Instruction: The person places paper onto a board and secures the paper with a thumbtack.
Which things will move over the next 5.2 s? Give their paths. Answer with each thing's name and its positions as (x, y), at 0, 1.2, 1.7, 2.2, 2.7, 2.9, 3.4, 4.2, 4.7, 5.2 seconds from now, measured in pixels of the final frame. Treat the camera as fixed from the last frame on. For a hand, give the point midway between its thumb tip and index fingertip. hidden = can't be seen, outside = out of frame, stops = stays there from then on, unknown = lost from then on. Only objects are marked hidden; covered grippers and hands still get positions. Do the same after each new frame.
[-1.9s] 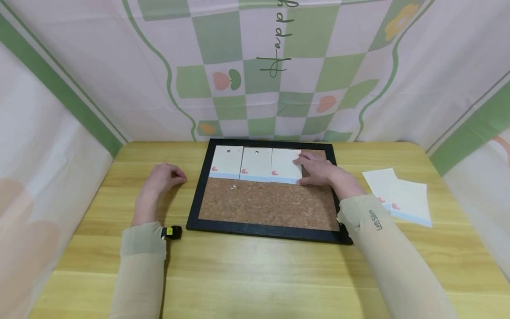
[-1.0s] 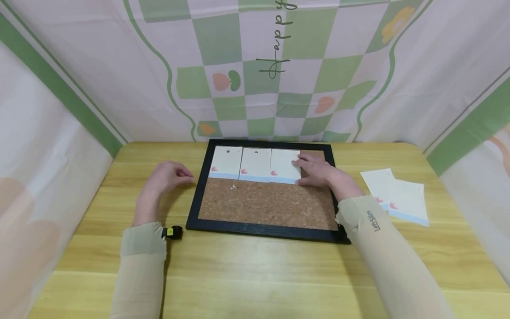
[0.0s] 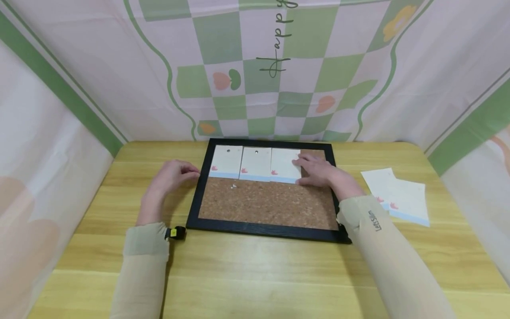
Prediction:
small metal thumbtack: (199, 174) (206, 173) (216, 171) (230, 171) (246, 171) (255, 171) (270, 167) (284, 159) (287, 153) (288, 152)
left hand: (210, 175) (217, 173) (226, 172) (241, 172) (257, 172) (265, 172) (282, 166) (295, 158) (298, 152) (299, 151)

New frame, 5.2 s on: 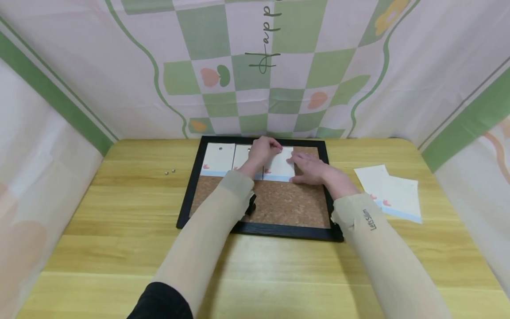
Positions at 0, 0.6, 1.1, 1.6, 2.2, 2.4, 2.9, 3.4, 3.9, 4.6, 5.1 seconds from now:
left hand: (292, 149) (292, 148) (291, 148) (289, 149) (289, 149) (289, 149) (289, 148) (288, 148) (287, 154) (270, 179) (234, 180)

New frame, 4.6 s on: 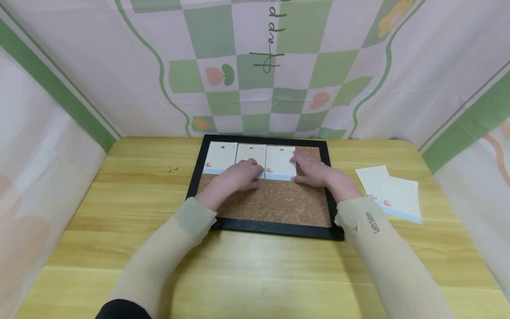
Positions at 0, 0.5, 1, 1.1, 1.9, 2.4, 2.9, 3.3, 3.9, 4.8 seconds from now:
white note paper with blue strip and pink heart: (401, 198) (401, 198) (401, 198) (401, 198) (401, 198) (397, 198) (395, 199) (393, 199) (379, 192) (304, 191)
left hand: (272, 178) (236, 178) (215, 172) stops
right hand: (302, 169) (302, 170) (323, 161) (335, 157) (406, 177) (411, 183) unknown

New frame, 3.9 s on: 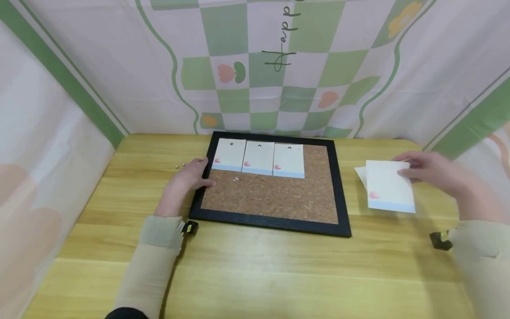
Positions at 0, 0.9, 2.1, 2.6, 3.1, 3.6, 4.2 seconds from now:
white note paper with blue strip and pink heart: (390, 186) (314, 186) (300, 196) stops
right hand: (405, 167) (329, 168) (312, 188) (312, 192) (312, 194) (315, 200) (315, 201)

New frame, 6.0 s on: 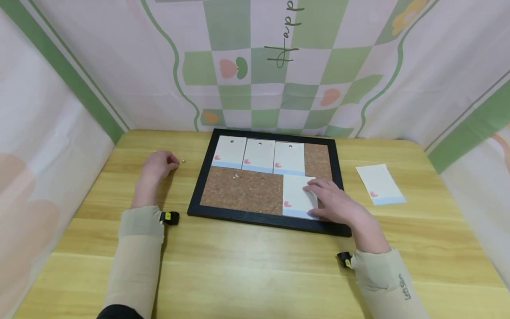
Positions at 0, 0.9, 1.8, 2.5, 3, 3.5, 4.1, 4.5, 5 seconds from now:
small metal thumbtack: (177, 165) (176, 166) (192, 162) (199, 164) (206, 165) (220, 165) (266, 180) (289, 183) (301, 181)
left hand: (188, 164) (186, 166) (202, 162) (209, 166) (216, 164) (231, 167) (276, 181) (299, 182) (311, 180)

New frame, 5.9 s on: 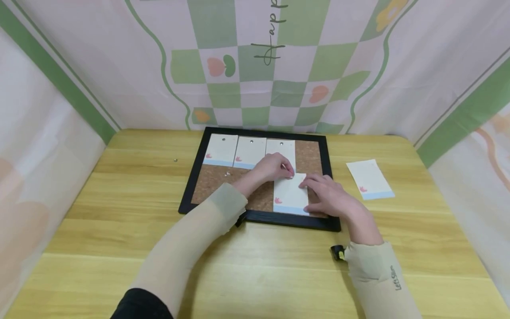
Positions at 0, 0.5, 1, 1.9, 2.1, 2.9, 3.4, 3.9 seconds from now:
left hand: (304, 175) (303, 175) (303, 176) (301, 174) (301, 173) (301, 172) (299, 173) (286, 178)

